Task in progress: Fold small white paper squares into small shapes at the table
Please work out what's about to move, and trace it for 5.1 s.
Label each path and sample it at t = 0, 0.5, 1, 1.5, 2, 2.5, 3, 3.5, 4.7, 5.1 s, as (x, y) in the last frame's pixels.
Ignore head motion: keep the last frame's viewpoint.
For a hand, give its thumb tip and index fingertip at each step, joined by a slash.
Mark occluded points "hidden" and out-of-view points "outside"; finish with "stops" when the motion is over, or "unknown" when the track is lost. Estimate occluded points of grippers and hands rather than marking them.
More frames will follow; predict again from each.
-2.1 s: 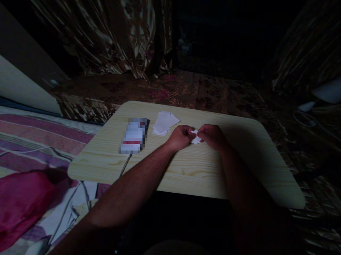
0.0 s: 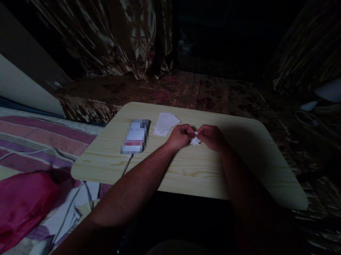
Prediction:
small folded white paper: (196, 139) (197, 135) (194, 134) (194, 135) (195, 128) (192, 126) (193, 127) (192, 127) (190, 128) (191, 130)
right hand: (198, 136)/(198, 136) (199, 134)/(200, 134) (198, 135)/(199, 136) (199, 135)/(198, 137) (203, 129)/(202, 131) (200, 129)/(200, 128) (199, 131)/(199, 132) (198, 132)/(198, 132) (197, 133)/(194, 135) (198, 133)/(195, 135)

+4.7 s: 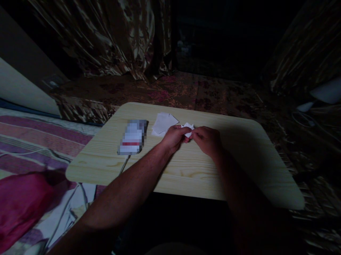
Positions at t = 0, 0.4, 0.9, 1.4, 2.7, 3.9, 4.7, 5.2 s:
right hand: (195, 133)/(192, 136) (195, 134)/(192, 136) (198, 129)/(197, 130) (195, 131)/(196, 132) stops

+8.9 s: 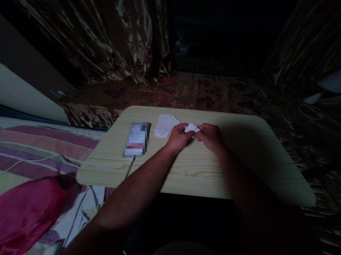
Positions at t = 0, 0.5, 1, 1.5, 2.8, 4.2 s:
left hand: (196, 133)/(193, 132) (193, 128)/(192, 126) (193, 130)/(192, 124) (194, 130)/(193, 125) stops

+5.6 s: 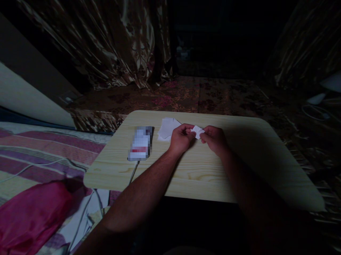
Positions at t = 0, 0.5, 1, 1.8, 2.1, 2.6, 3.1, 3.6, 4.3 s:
left hand: (197, 133)/(195, 129) (195, 132)/(194, 128) (196, 133)/(194, 128) (194, 130)/(191, 130) (194, 131)/(193, 129) (197, 133)/(196, 130) (199, 135)/(198, 128) (194, 132)/(191, 122) (198, 137)/(195, 133)
right hand: (201, 135)/(202, 136) (200, 134)/(202, 136) (202, 134)/(203, 135) (204, 129)/(205, 129) (199, 132)/(198, 129) (197, 133)/(197, 130) (196, 133)/(197, 128) (199, 133)/(199, 132) (199, 136)/(198, 133)

